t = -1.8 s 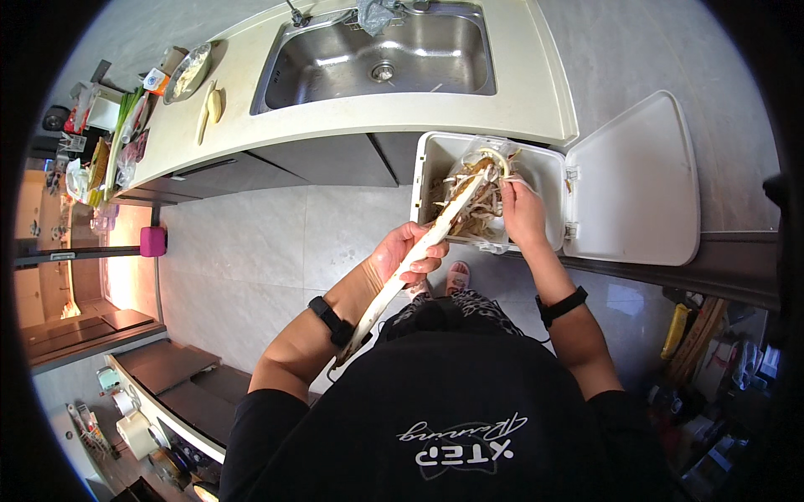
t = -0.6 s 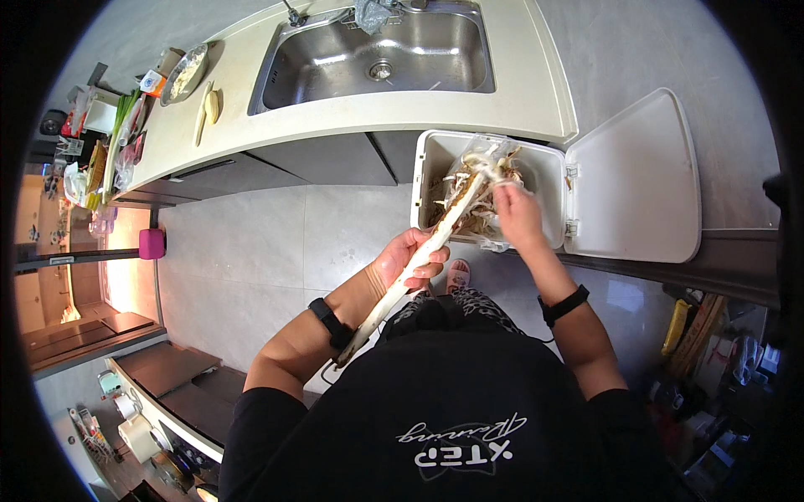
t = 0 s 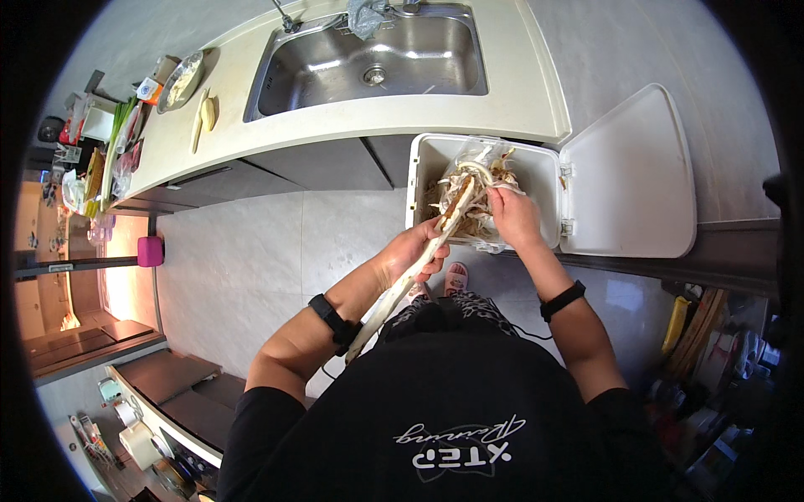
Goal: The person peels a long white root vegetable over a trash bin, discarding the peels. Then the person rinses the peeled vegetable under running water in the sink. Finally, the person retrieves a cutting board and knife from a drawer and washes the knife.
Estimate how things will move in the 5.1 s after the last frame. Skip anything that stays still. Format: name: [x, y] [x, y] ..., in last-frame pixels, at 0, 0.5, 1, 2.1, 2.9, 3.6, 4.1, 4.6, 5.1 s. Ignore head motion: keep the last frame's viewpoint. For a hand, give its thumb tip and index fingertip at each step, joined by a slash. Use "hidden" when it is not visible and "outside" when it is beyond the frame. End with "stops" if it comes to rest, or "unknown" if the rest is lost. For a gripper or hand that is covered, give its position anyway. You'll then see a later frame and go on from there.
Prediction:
long white root vegetable: [412, 270] [428, 259] [429, 261] [426, 271] [428, 262] [424, 261] [417, 262] [412, 262] [419, 258]
white-handled peeler: [499, 186] [515, 172] [487, 207] [495, 196] [493, 191] [481, 199] [488, 189] [499, 194] [514, 185]
left hand: [440, 235]/[455, 217] [443, 239]/[457, 216] [448, 236]/[456, 214] [449, 237]/[463, 219] [452, 240]/[445, 211] [447, 238]/[440, 207] [438, 245]/[431, 214] stops
right hand: [485, 196]/[488, 196] [511, 184]/[514, 192] [476, 216]/[485, 221] [487, 202]/[493, 209] [491, 197]/[496, 202] [481, 197]/[488, 201] [481, 195]/[489, 201] [491, 200]/[495, 204] [505, 191]/[507, 193]

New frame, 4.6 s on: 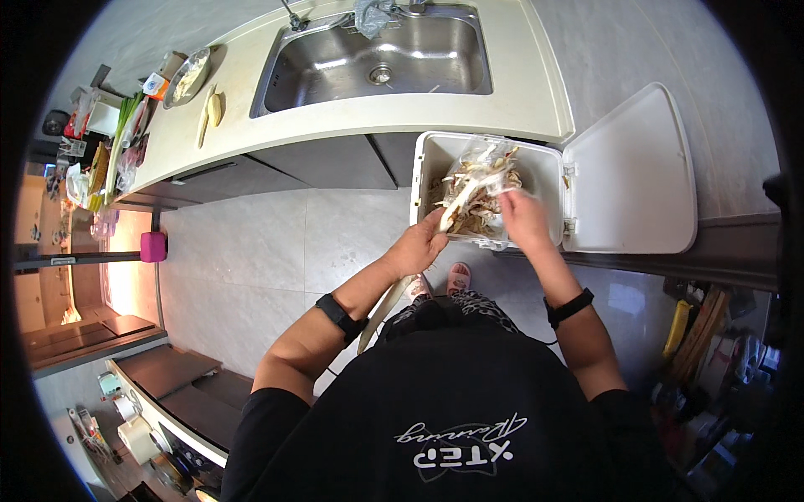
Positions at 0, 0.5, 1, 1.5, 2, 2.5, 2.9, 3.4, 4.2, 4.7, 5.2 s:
white-handled peeler: [507, 190] [522, 181] [504, 191] [516, 177] [514, 183] [508, 187] [510, 183] [521, 177] [499, 197] [523, 176] [507, 201]
left hand: [444, 234]/[444, 207] [445, 240]/[444, 209] [443, 244]/[440, 210] [438, 248]/[438, 210] [438, 249]/[438, 209] [443, 243]/[445, 209] [444, 243]/[456, 213] [441, 242]/[460, 216] [450, 232]/[459, 211] [449, 240]/[461, 216] [437, 208]/[449, 187]
right hand: [500, 195]/[503, 200] [514, 187]/[516, 189] [497, 197]/[503, 203] [502, 184]/[507, 191] [506, 185]/[513, 192] [503, 191]/[508, 198] [504, 187]/[509, 188] [511, 180]/[510, 186] [492, 208]/[499, 212] [521, 176]/[520, 185] [506, 185]/[499, 199]

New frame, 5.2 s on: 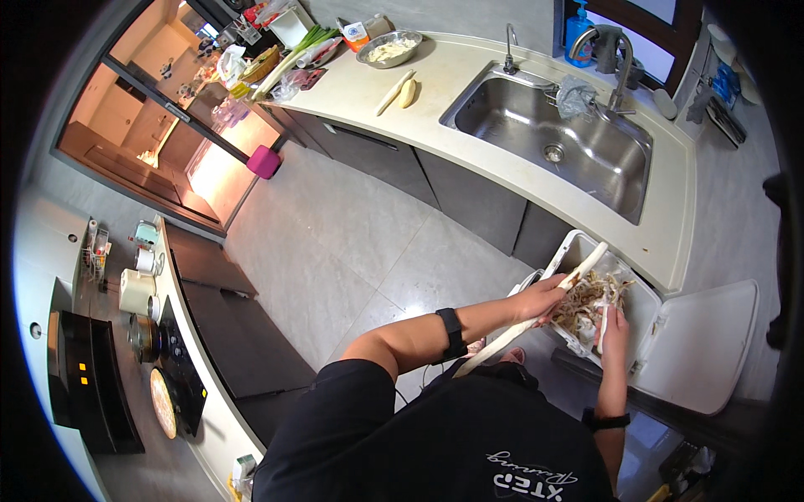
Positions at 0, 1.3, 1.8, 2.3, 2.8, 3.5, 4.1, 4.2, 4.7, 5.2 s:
long white root vegetable: [535, 315] [570, 299] [564, 297] [574, 298] [571, 297] [562, 300] [565, 306] stops
left hand: [564, 297]/[577, 285] [598, 292]/[591, 299] [590, 294]/[587, 294] [600, 299]/[595, 302] [594, 297]/[588, 301] [590, 301]/[583, 303] [583, 308]/[587, 297] [584, 310]/[588, 297] [574, 305]/[573, 293] [587, 318]/[585, 316]

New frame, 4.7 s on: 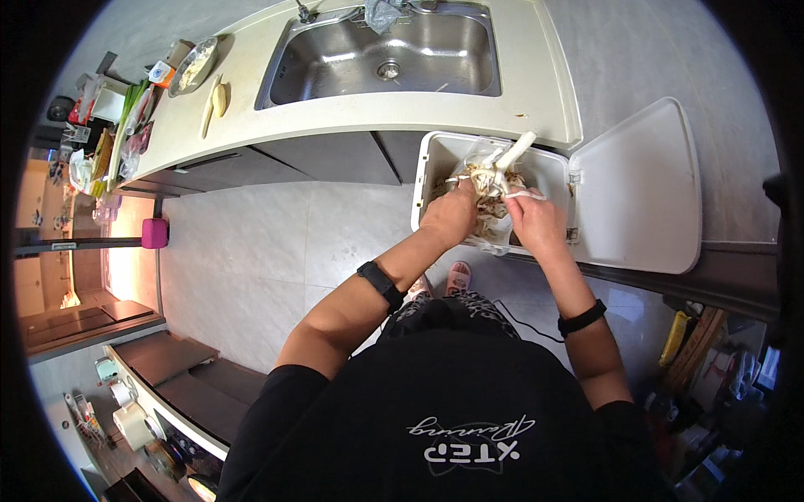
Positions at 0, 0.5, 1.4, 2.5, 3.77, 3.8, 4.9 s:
long white root vegetable: [462, 215] [460, 217] [456, 228] [446, 226] [448, 225] [448, 224] [462, 222]
white-handled peeler: [515, 193] [514, 193] [504, 201] [506, 186] [493, 193] [494, 195] [530, 151]
left hand: [469, 205]/[462, 194] [486, 211]/[485, 210] [484, 217]/[481, 217] [466, 209]/[479, 205] [467, 214]/[485, 211] [468, 212]/[487, 212] [468, 227]/[464, 211]
right hand: [511, 196]/[515, 195] [507, 199]/[511, 197] [496, 203]/[501, 199] [497, 194]/[499, 194] [485, 207]/[479, 200] [483, 211]/[476, 203] [503, 146]/[502, 152]

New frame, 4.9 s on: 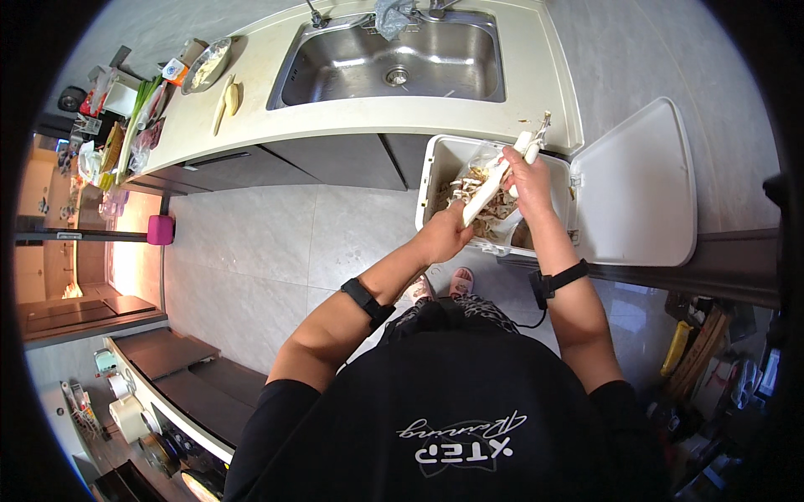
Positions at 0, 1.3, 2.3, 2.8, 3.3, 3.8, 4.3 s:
long white root vegetable: [465, 222] [459, 217] [422, 230] [453, 217] [451, 231] [438, 223] [447, 219]
white-handled peeler: [531, 153] [513, 163] [506, 182] [504, 184] [508, 183] [502, 194] [504, 205]
left hand: [471, 227]/[467, 212] [475, 211]/[465, 200] [442, 222]/[434, 213] [467, 211]/[452, 202] [476, 206]/[473, 212] [467, 199]/[462, 198] [482, 199]/[473, 195]
right hand: [505, 148]/[504, 154] [492, 163]/[498, 156] [495, 197]/[501, 188] [481, 180]/[482, 182] [489, 185]/[489, 185] [487, 199]/[501, 197] [499, 181]/[491, 188]

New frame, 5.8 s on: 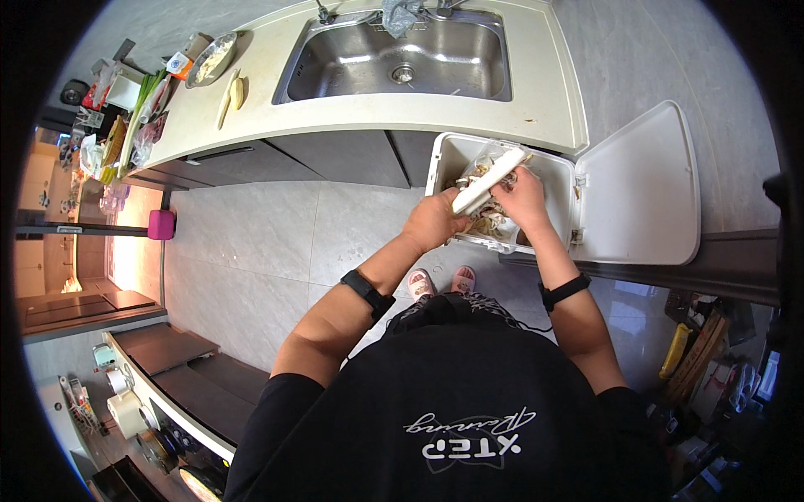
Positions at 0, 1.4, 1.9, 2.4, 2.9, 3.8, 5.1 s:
long white root vegetable: [448, 213] [449, 219] [430, 216] [437, 214] [417, 207] [279, 169] [304, 52]
white-handled peeler: [484, 198] [478, 199] [462, 199] [470, 190] [446, 176] [295, 131] [319, 19]
left hand: [467, 222]/[462, 204] [464, 221]/[454, 206] [458, 220]/[449, 206] [463, 213]/[457, 202] [443, 197]/[433, 186] [295, 147]/[294, 148] [315, 26]/[319, 32]
right hand: [494, 183]/[503, 169] [503, 185]/[506, 185] [515, 171]/[516, 171] [516, 189]/[512, 176] [512, 188]/[516, 184] [534, 174]/[530, 191] [436, 29]/[439, 35]

